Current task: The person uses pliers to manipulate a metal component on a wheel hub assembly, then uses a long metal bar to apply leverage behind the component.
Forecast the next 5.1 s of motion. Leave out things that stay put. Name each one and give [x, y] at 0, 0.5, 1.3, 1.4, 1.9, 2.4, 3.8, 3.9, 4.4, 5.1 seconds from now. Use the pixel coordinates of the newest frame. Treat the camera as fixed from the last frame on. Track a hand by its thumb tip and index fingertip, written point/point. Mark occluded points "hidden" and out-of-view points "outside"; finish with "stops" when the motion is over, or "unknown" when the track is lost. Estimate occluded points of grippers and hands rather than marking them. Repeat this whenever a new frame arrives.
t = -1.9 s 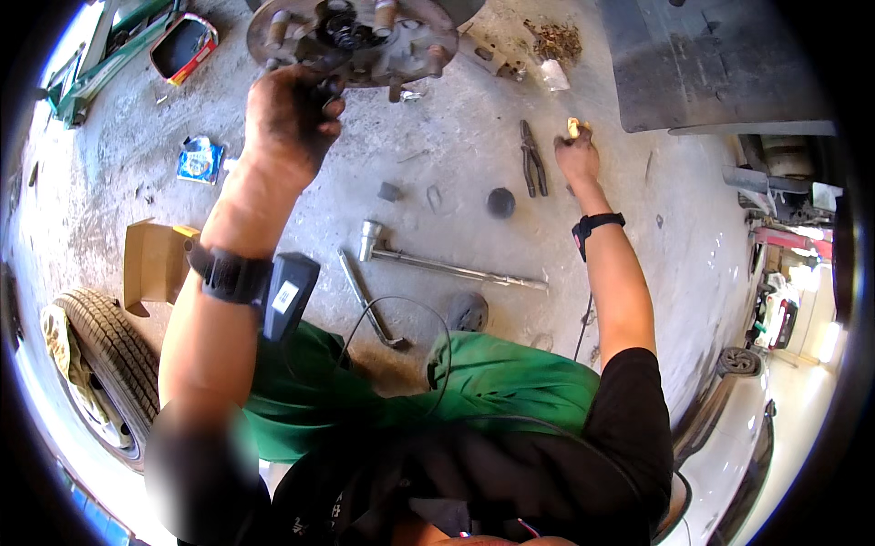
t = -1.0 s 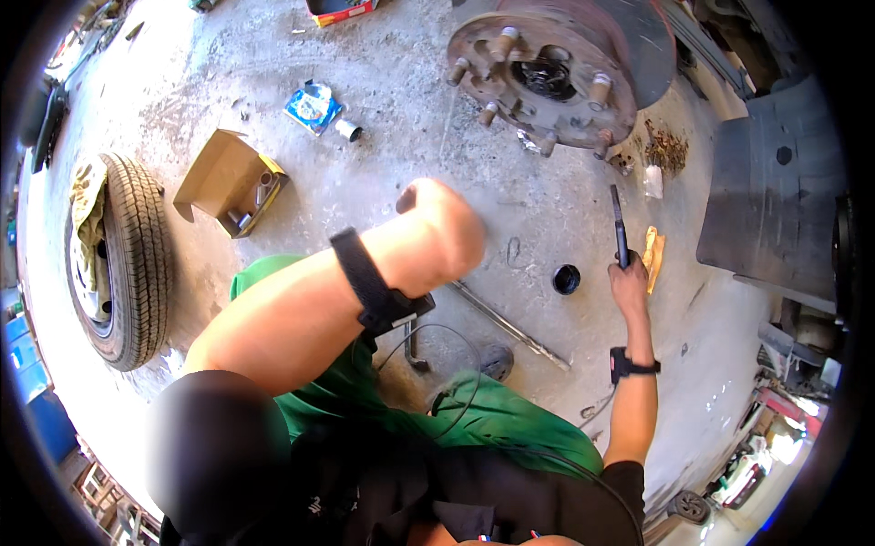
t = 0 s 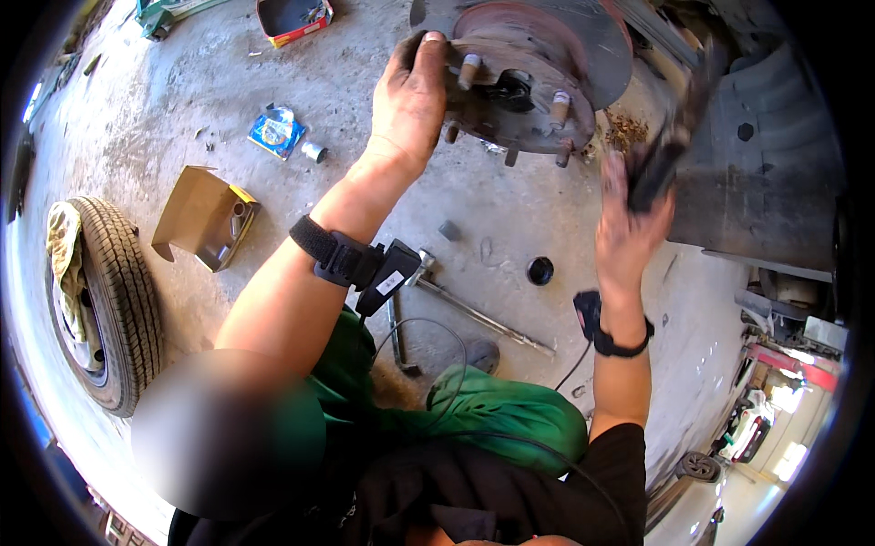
black-handled pliers: [673, 136] [615, 66] [624, 86] [625, 121] [545, 177] [546, 172] [538, 177] [521, 167] [519, 186] [528, 174]
left hand: [439, 36]/[448, 48] [463, 37]/[457, 35] [496, 47]/[461, 31] [492, 48]/[455, 31] [498, 50]/[456, 33] [493, 42]/[472, 31] [501, 38]/[488, 39] [502, 36]/[488, 35] [499, 37]/[487, 34] [492, 50]/[466, 39]
right hand: [611, 165]/[632, 144] [560, 107]/[604, 83] [581, 118]/[619, 115] [581, 165]/[617, 156] [516, 237]/[548, 231] [506, 211]/[545, 217] [496, 226]/[526, 233] [497, 224]/[528, 229] [501, 222]/[475, 212] [552, 236]/[481, 206]

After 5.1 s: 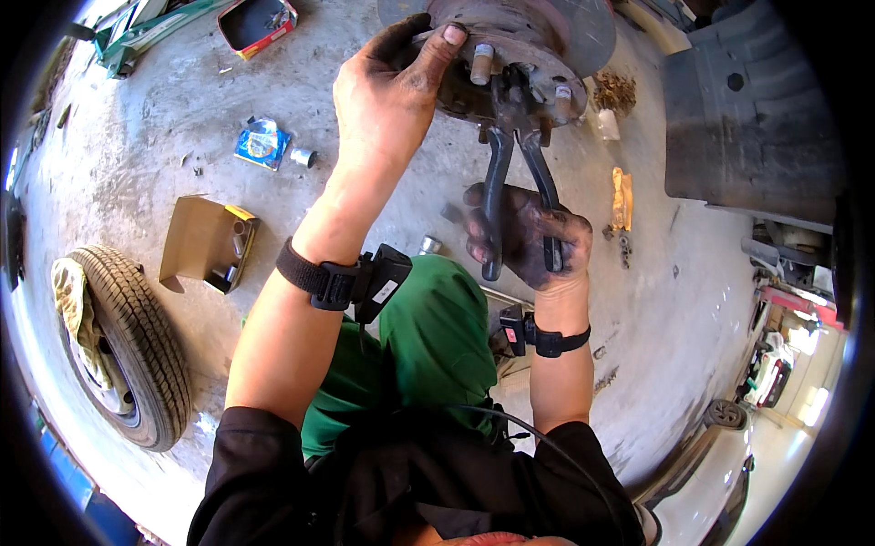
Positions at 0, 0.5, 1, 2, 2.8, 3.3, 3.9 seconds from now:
black-handled pliers: [517, 157] [499, 152] [513, 153] [543, 147] [522, 146] [550, 148] [530, 138]
left hand: [460, 34]/[431, 25] [455, 32]/[429, 26] [459, 33]/[433, 25] [465, 22]/[441, 26] [467, 19]/[444, 25] [476, 22]/[449, 25] [472, 26]/[444, 25]
right hand: [550, 215]/[474, 194] [506, 209]/[458, 202] [481, 228]/[484, 198] [503, 214]/[558, 189] [493, 204]/[535, 185] [498, 198]/[554, 175] [499, 207]/[547, 174]

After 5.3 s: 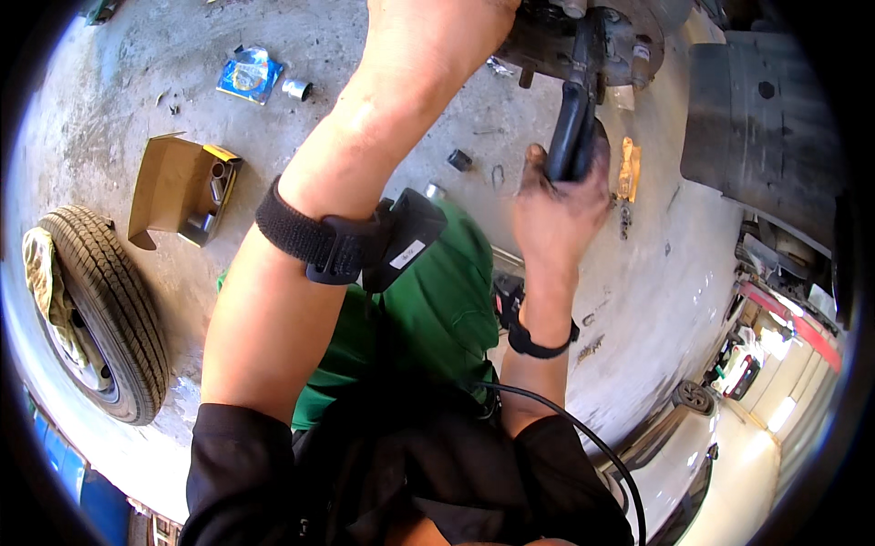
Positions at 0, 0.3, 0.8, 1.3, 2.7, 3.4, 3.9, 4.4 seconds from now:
black-handled pliers: [580, 93] [546, 92] [560, 110] [558, 92] [475, 54] [396, 15] [347, 24] [484, 51]
left hand: outside outside outside outside [481, 69]/[451, 82] [421, 33]/[401, 38] [384, 40]/[374, 25] [530, 83]/[499, 81]
right hand: [538, 153]/[586, 131] [509, 146]/[553, 122] [585, 177]/[504, 127] [581, 145]/[505, 118] [463, 114]/[436, 116] [394, 103]/[380, 110] [363, 116]/[358, 104] [486, 132]/[449, 116]

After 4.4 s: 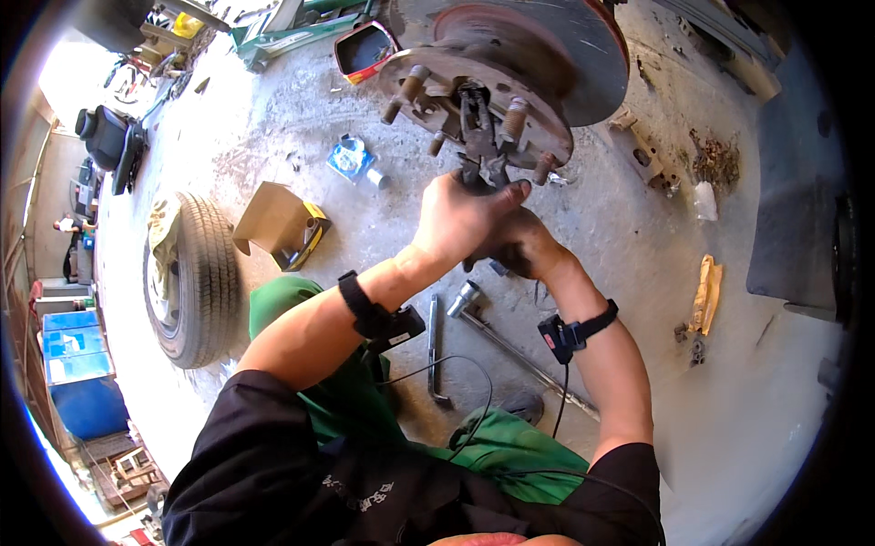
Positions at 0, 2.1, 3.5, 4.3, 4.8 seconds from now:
black-handled pliers: [483, 157] [541, 189] [546, 194] [569, 222] [584, 240]
left hand: [516, 183]/[500, 185] [431, 250]/[432, 248] stops
right hand: [487, 234]/[460, 218] [491, 252]/[551, 229] [506, 254]/[573, 222] [503, 265]/[570, 237] [512, 253]/[573, 224]

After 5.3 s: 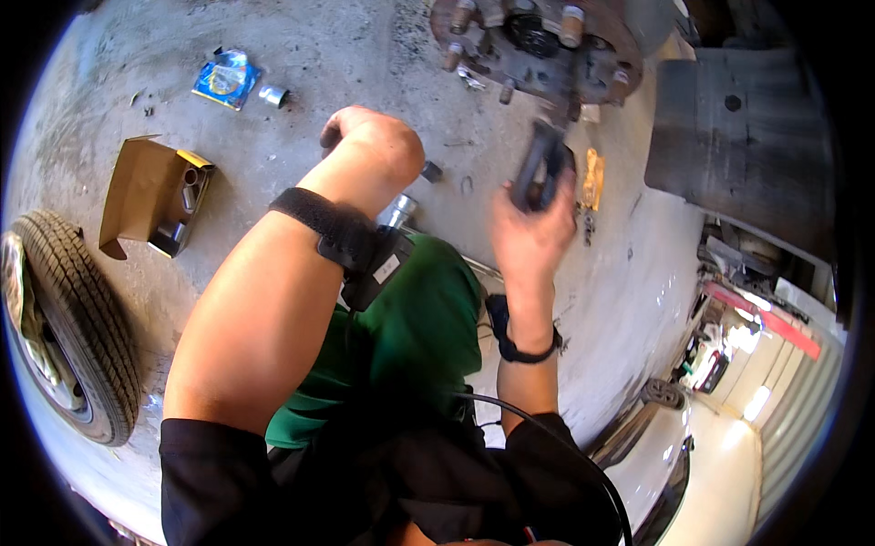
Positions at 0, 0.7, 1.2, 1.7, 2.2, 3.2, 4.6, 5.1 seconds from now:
black-handled pliers: [552, 130] [546, 150] [549, 131] [536, 116] [553, 118] [537, 143] [474, 107] [464, 97]
left hand: [380, 169]/[373, 163] [373, 162]/[365, 156] [368, 156]/[359, 150] [370, 153]/[359, 145] [365, 161]/[358, 152] [529, 150]/[523, 151] [476, 128]/[492, 112] [450, 111]/[466, 92]
right hand: [510, 179]/[567, 150] [547, 209]/[512, 158] [581, 209]/[506, 138] [528, 201]/[479, 140] [513, 176]/[552, 154] [533, 188]/[540, 168] [442, 164]/[473, 127] [431, 139]/[469, 104]

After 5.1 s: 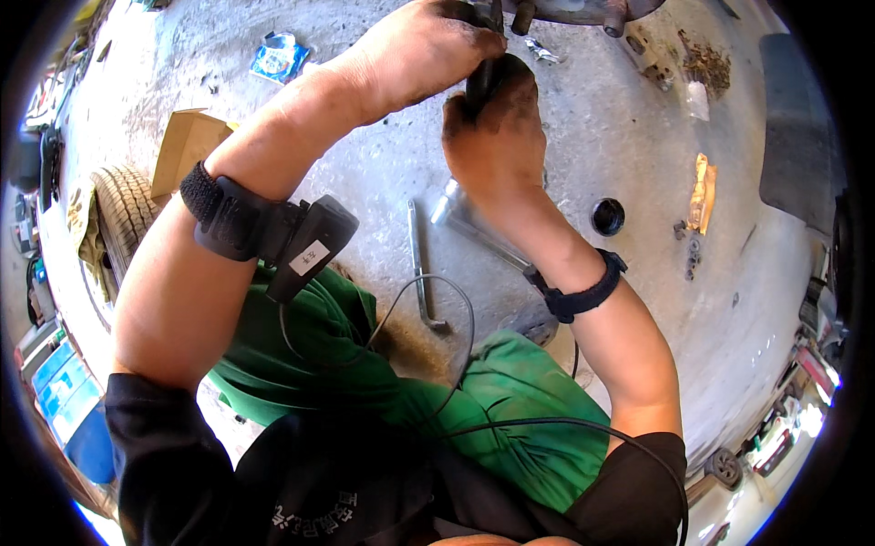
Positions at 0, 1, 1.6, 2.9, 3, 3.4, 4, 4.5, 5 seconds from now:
black-handled pliers: [489, 48] [475, 73] [485, 35] [496, 112] [512, 112] [504, 121] [494, 133] [508, 120] [535, 142]
left hand: [468, 63]/[488, 40] [477, 53]/[482, 48] [484, 64]/[478, 57] [541, 53]/[490, 68] [518, 56]/[500, 65] [475, 93]/[527, 76] outside outside outside
right hand: [458, 103]/[502, 59] [452, 88]/[475, 44] [444, 87]/[458, 42] [464, 164]/[466, 153] [469, 196]/[460, 171] [505, 201]/[472, 171] [500, 183]/[476, 182] [523, 177]/[493, 155] [553, 185]/[522, 170]

